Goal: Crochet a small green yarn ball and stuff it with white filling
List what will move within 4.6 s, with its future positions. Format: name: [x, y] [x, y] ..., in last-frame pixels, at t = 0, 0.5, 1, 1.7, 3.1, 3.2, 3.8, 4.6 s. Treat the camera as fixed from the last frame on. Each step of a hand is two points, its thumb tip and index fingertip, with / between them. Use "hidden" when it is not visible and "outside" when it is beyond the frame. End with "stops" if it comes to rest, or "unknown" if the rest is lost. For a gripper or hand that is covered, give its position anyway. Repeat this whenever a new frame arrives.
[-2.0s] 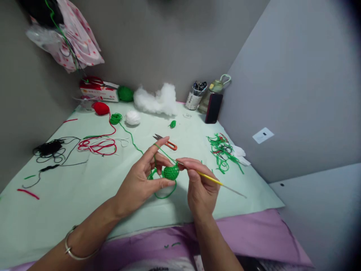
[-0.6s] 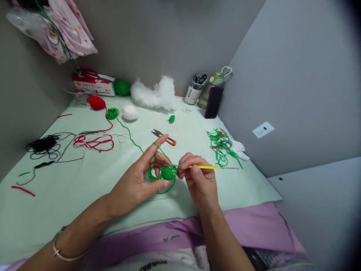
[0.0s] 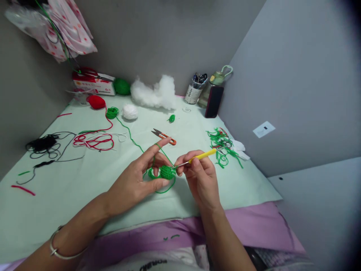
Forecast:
small green crocheted ball: [167, 172] [165, 171] [159, 160] [149, 158] [159, 169] [158, 170] [161, 170] [162, 176]
yellow-handled crochet hook: [203, 156] [207, 176] [186, 174] [176, 171] [205, 175] [208, 173] [202, 178] [201, 160]
left hand: [169, 179]/[169, 137] [168, 176]/[173, 141] [163, 161]/[153, 132] [151, 158]/[146, 133] [163, 172]/[160, 142] [163, 175]/[159, 142] [162, 169]/[166, 153] [168, 182]/[168, 155]
right hand: [193, 157]/[186, 161] [183, 173]/[172, 168] [184, 142]/[181, 129] [212, 102]/[217, 102] [182, 168]/[173, 165] [188, 167]/[179, 165] [182, 169]/[174, 164] [189, 162]/[180, 166]

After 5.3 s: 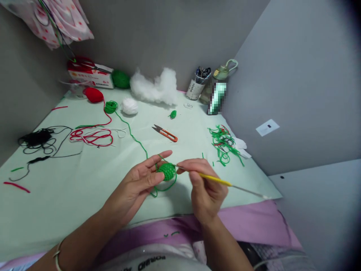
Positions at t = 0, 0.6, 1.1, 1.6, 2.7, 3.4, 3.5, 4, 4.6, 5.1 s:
small green crocheted ball: [166, 172] [164, 170] [168, 176] [167, 178] [170, 176] [168, 178] [168, 179] [165, 180] [167, 180] [162, 183]
yellow-handled crochet hook: [215, 179] [215, 169] [204, 163] [204, 158] [200, 197] [203, 160] [203, 159] [203, 167] [208, 198] [209, 167]
left hand: [167, 170]/[171, 152] [163, 168]/[171, 155] [174, 181]/[171, 152] [172, 186]/[176, 159] [171, 172]/[174, 156] [174, 184]/[173, 154] [173, 184]/[173, 155] [168, 184]/[174, 170] [169, 178]/[172, 157] [161, 176]/[176, 165]
right hand: [191, 170]/[183, 167] [196, 165]/[189, 164] [190, 162]/[183, 163] [194, 161]/[184, 167] [180, 178]/[175, 171] [192, 161]/[183, 165] [192, 161]/[183, 166] [183, 170]/[173, 173] [182, 185]/[177, 179] [198, 167]/[190, 169]

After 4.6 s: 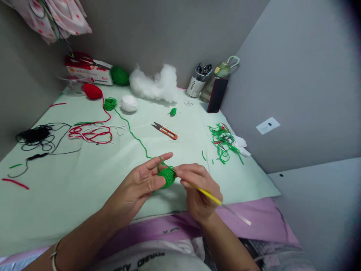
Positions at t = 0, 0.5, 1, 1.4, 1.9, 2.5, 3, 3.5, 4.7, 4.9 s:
small green crocheted ball: [167, 177] [162, 180] [163, 182] [165, 179] [162, 180] [160, 180] [163, 175] [166, 185] [164, 180] [164, 179]
yellow-handled crochet hook: [208, 195] [209, 165] [205, 167] [205, 180] [202, 161] [202, 176] [205, 195] [199, 165] [202, 174] [199, 163]
left hand: [169, 175]/[172, 155] [161, 174]/[176, 163] [163, 174]/[176, 164] [176, 190]/[172, 154] [173, 189]/[174, 157] [172, 186]/[172, 159] [166, 177]/[169, 156] [166, 186]/[176, 163] [173, 191]/[171, 158] [171, 188]/[170, 160]
right hand: [182, 183]/[177, 177] [199, 164]/[191, 166] [198, 165]/[192, 169] [181, 174]/[174, 172] [191, 165]/[181, 169] [180, 179]/[169, 179] [181, 180]/[175, 174] [192, 165]/[185, 170] [183, 174]/[175, 174] [187, 163]/[180, 168]

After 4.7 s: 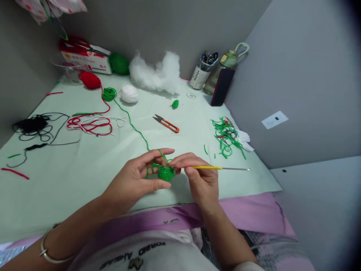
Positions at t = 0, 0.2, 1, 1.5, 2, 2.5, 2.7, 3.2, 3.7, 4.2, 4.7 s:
yellow-handled crochet hook: [206, 168] [203, 156] [186, 200] [212, 173] [201, 163] [206, 163] [206, 161] [205, 182] [208, 157] [209, 181] [209, 160]
left hand: [175, 184]/[173, 151] [172, 181]/[172, 153] [171, 168]/[167, 147] [166, 174]/[171, 150] [169, 182]/[175, 154] [170, 180]/[173, 153] [169, 180]/[174, 153] [169, 174]/[173, 155] [170, 180]/[173, 156] [166, 174]/[172, 156] [169, 178]/[175, 159]
right hand: [185, 167]/[177, 167] [190, 156]/[183, 161] [173, 177]/[163, 172] [189, 168]/[183, 166] [190, 164]/[182, 166] [191, 164]/[180, 165] [192, 163]/[181, 166] [178, 177]/[167, 175] [196, 160]/[187, 165] [181, 177]/[170, 176] [192, 164]/[183, 167]

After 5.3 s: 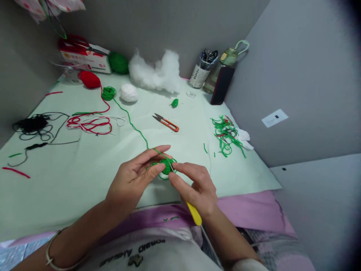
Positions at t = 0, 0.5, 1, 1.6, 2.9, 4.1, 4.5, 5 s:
small green crocheted ball: [167, 166] [169, 170] [161, 172] [159, 174] [163, 167] [162, 170] [161, 166] [162, 166]
yellow-handled crochet hook: [192, 209] [210, 194] [212, 165] [206, 161] [212, 169] [212, 158] [217, 167] [216, 167]
left hand: [167, 163]/[171, 148] [171, 167]/[174, 146] [165, 172]/[173, 154] [163, 161]/[176, 157] [171, 171]/[170, 150] [164, 161]/[172, 152] [162, 158]/[169, 157] [163, 159]/[169, 157]
right hand: [173, 179]/[163, 177] [183, 176]/[176, 172] [194, 165]/[189, 165] [192, 164]/[187, 165] [187, 168]/[178, 166] [198, 156]/[191, 158] [198, 163]/[191, 163] [193, 162]/[187, 162]

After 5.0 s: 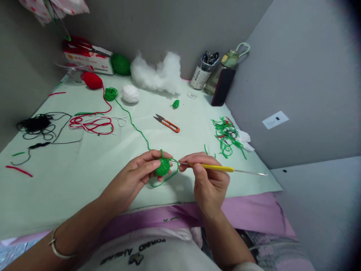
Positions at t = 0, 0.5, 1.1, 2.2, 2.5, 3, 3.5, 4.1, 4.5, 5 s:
small green crocheted ball: [162, 166] [163, 168] [165, 171] [166, 168] [167, 172] [170, 172] [166, 170] [164, 171] [163, 169] [164, 167]
yellow-handled crochet hook: [217, 168] [217, 168] [213, 175] [202, 163] [196, 158] [201, 158] [203, 166] [205, 155] [207, 180] [189, 204]
left hand: [164, 159]/[169, 158] [164, 160]/[169, 160] [168, 163]/[173, 160] [175, 174]/[165, 137] [175, 177]/[178, 147] [174, 173]/[164, 135] [173, 174]/[164, 130] [169, 176]/[168, 139] [167, 173]/[167, 141] [171, 164]/[171, 144]
right hand: [194, 163]/[188, 162] [194, 163]/[188, 162] [188, 167]/[181, 166] [184, 159]/[182, 158] [182, 156]/[179, 156] [183, 158]/[180, 157] [183, 164]/[179, 160] [193, 159]/[182, 161] [180, 176]/[170, 174] [172, 182]/[162, 182]

